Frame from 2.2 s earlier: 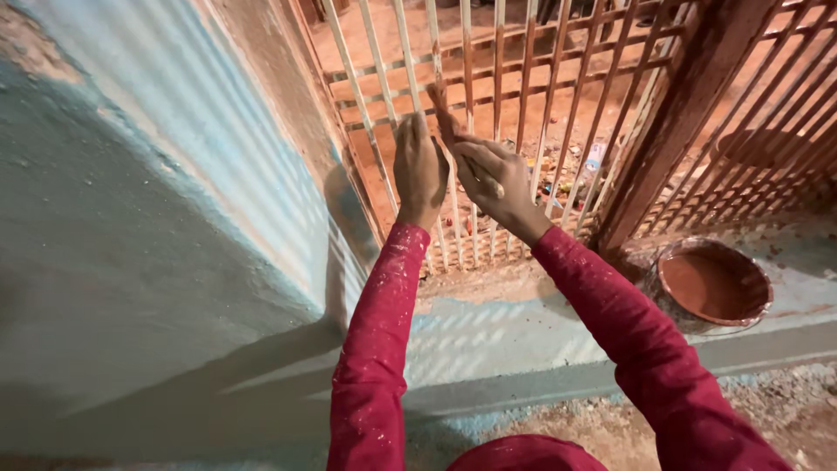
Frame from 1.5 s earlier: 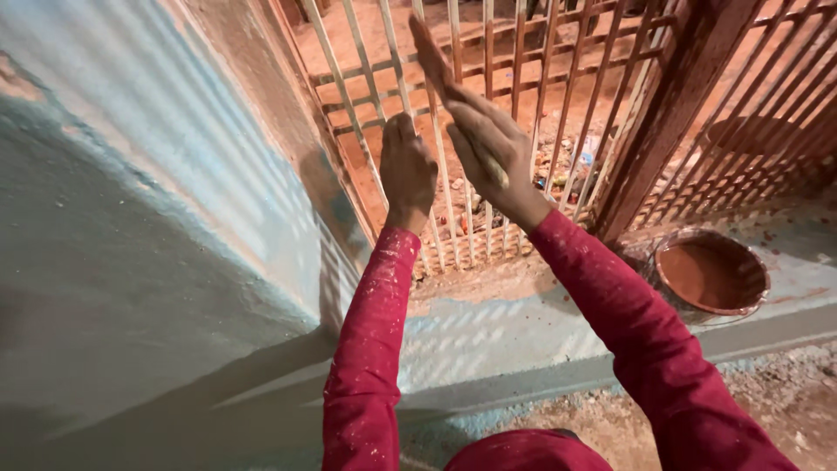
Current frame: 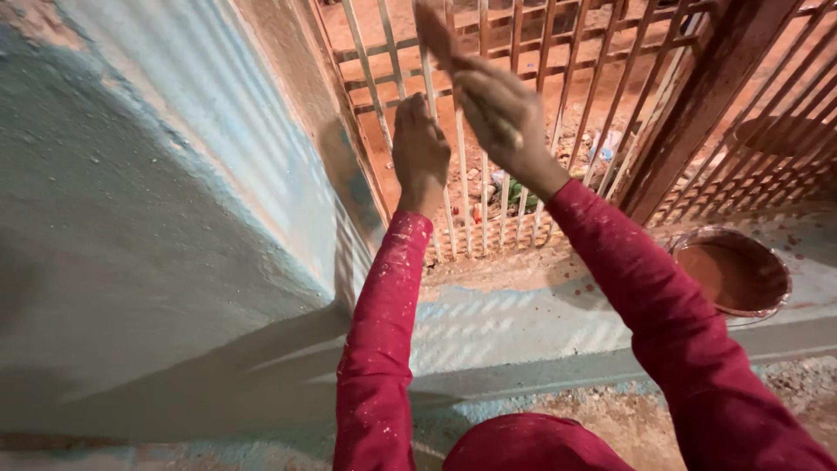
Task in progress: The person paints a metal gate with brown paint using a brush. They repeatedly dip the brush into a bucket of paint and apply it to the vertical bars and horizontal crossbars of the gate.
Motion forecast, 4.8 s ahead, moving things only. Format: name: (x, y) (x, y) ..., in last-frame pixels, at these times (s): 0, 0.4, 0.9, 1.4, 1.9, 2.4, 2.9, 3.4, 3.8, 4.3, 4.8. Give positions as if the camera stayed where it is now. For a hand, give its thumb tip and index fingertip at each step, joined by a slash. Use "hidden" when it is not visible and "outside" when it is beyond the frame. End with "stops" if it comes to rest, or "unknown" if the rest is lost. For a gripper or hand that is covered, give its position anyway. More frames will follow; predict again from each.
paint brush with wooden handle: (455, 65) (450, 103) (448, 106) (543, 188) (748, 270) (758, 276) (773, 306) (644, 241) (468, 123) (411, 128) (402, 137)
left hand: (429, 124)/(418, 96) (425, 124)/(412, 96) (424, 128)/(411, 101) (471, 181)/(458, 161) (637, 258)/(620, 239) (676, 300)/(660, 280) (664, 309)/(646, 289) (545, 264)/(528, 246) (415, 170)/(395, 149) (382, 128)/(361, 98) (376, 123)/(349, 94)
right hand: (461, 92)/(457, 82) (461, 126)/(453, 113) (460, 143)/(455, 129) (550, 199)/(553, 179) (760, 273)/(758, 264) (774, 291)/(769, 280) (788, 325)/(778, 314) (659, 262)/(658, 246) (481, 150)/(483, 135) (420, 138)/(417, 129) (409, 142)/(406, 129)

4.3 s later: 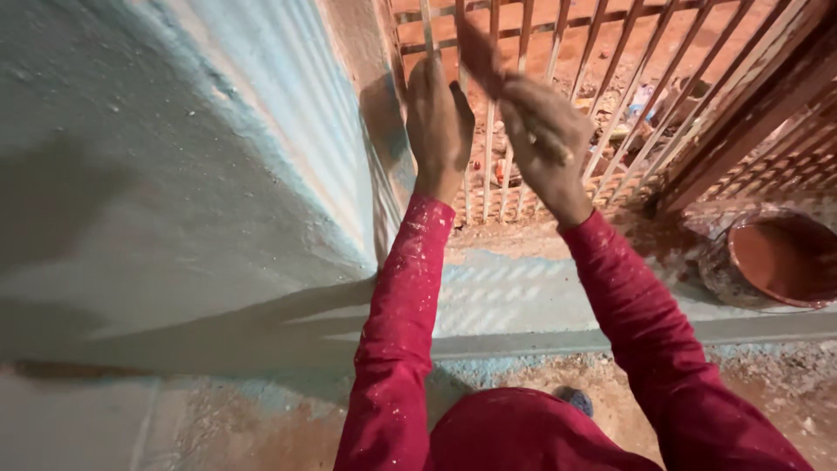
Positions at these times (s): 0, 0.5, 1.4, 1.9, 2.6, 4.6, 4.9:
paint brush with wooden handle: (497, 86) (486, 96) (441, 73) (431, 69) (468, 32) outside outside
left hand: (453, 82)/(435, 45) (447, 76)/(422, 41) (416, 56)/(392, 17) (403, 46)/(378, 4) (415, 40)/(395, 2) outside outside
right hand: (504, 98)/(504, 88) (493, 102)/(492, 87) (449, 92)/(444, 71) (441, 92)/(435, 73) (466, 49)/(466, 33) outside outside

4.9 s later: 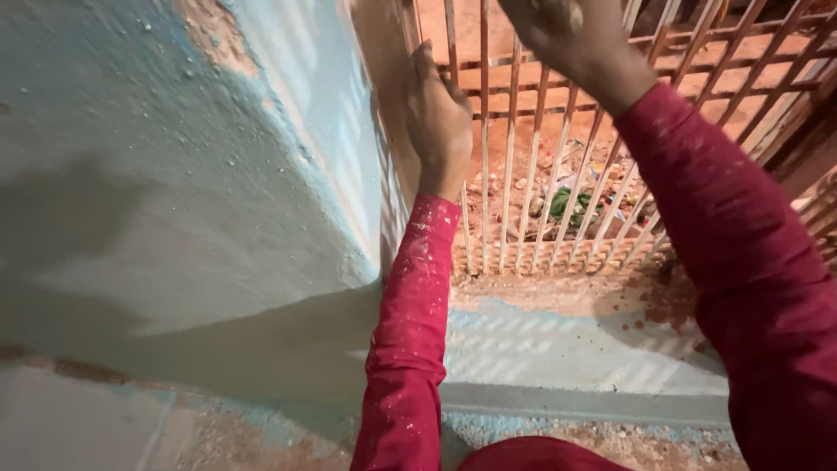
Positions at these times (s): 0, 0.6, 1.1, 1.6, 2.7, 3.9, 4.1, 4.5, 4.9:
paint brush with wooden handle: (547, 7) (508, 30) (487, 57) (515, 77) (591, 25) (544, 74) (542, 84) (580, 22) (596, 5)
left hand: (447, 81)/(422, 39) (436, 79)/(412, 36) (442, 60)/(439, 26) (454, 71)/(438, 27) (485, 73)/(477, 24) (472, 73)/(467, 24) (492, 67)/(481, 32) (494, 62)/(490, 22) (503, 80)/(499, 30)
right hand: (519, 2)/(523, 14) (487, 20)/(488, 23) (491, 59)/(481, 60) (521, 77)/(515, 72) (588, 30)/(582, 24) (551, 101)/(549, 90) (553, 105)/(547, 100) (587, 47)/(588, 38) (598, 37)/(603, 25)

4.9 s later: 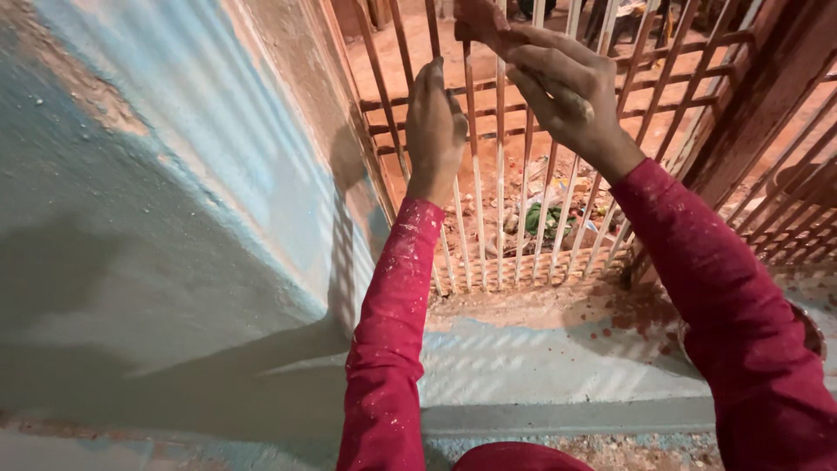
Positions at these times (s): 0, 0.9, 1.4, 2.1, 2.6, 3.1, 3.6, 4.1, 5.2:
paint brush with wooden handle: (507, 46) (507, 70) (521, 28) (544, 83) (536, 62) (613, 23) (649, 28) (623, 26) (635, 4)
left hand: (444, 113)/(434, 69) (448, 115)/(434, 72) (460, 104)/(447, 71) (464, 114)/(451, 66) (470, 116)/(463, 69) (476, 101)/(467, 66) (495, 105)/(483, 74) (497, 110)/(492, 74) (526, 111)/(521, 68)
right hand: (513, 73)/(516, 63) (517, 61)/(516, 54) (530, 52)/(525, 34) (551, 85)/(551, 74) (542, 72)/(540, 60) (586, 31)/(577, 28) (607, 28)/(608, 25) (602, 35)/(600, 23) (632, 27)/(635, 9)

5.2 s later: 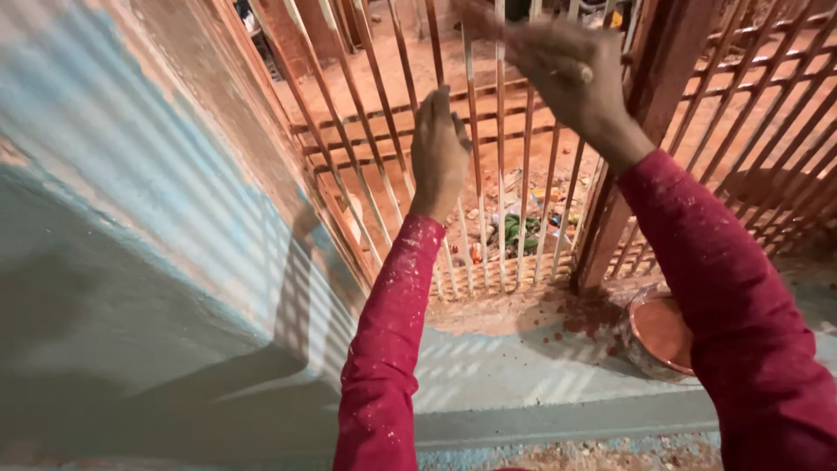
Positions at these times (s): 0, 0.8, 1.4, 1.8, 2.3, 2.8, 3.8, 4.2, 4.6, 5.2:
paint brush with wooden handle: (513, 39) (502, 92) (538, 65) (553, 37) (574, 25) (578, 29) (589, 60) (573, 76) (567, 44) outside
left hand: (451, 131)/(442, 93) (456, 122)/(444, 76) (465, 112)/(460, 75) (473, 103)/(464, 71) (485, 97)/(472, 69) (495, 85)/(483, 57) (493, 79)/(479, 52) (496, 83)/(485, 55) (498, 96)/(496, 57) (516, 100)/(512, 54)
right hand: (514, 58)/(513, 43) (505, 95)/(505, 84) (549, 58)/(550, 52) (560, 42)/(556, 31) (584, 12)/(578, 8) (595, 10)/(588, 16) (598, 50)/(593, 44) (574, 67)/(570, 58) (575, 49)/(573, 38) outside

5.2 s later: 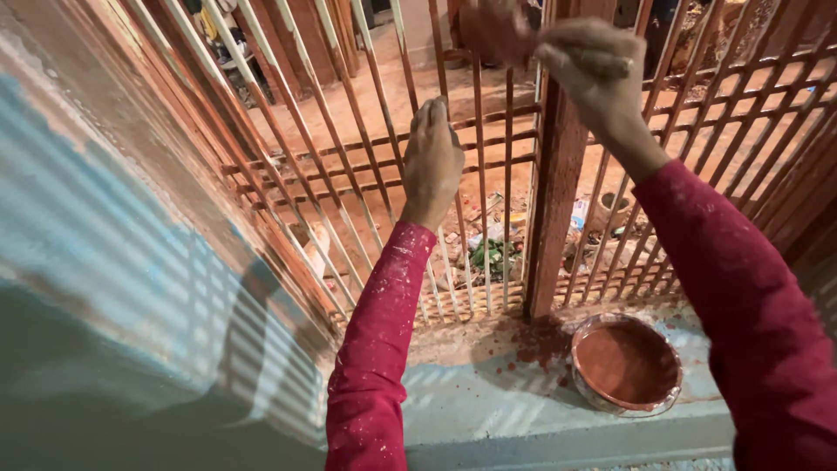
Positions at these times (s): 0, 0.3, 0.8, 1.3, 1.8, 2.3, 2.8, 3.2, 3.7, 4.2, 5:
paint brush with wooden handle: (536, 44) (522, 47) (520, 98) (531, 104) (545, 100) (556, 78) (551, 91) (543, 102) (495, 203) (475, 228) (469, 240)
left hand: (445, 141)/(437, 100) (443, 142)/(438, 100) (451, 135)/(449, 95) (446, 140)/(450, 91) (465, 133)/(456, 94) (459, 140)/(456, 103) (469, 138)/(464, 96) (455, 153)/(449, 116) (450, 201)/(440, 178) (430, 225)/(418, 205) (422, 239)/(409, 220)
right hand: (549, 46)/(543, 46) (534, 45)/(528, 42) (530, 94)/(527, 93) (538, 94)/(537, 91) (556, 88)/(554, 86) (571, 63)/(565, 63) (556, 76)/(554, 76) (545, 100)/(545, 96) (490, 231)/(488, 217) (477, 251)/(474, 235) (470, 264)/(474, 253)

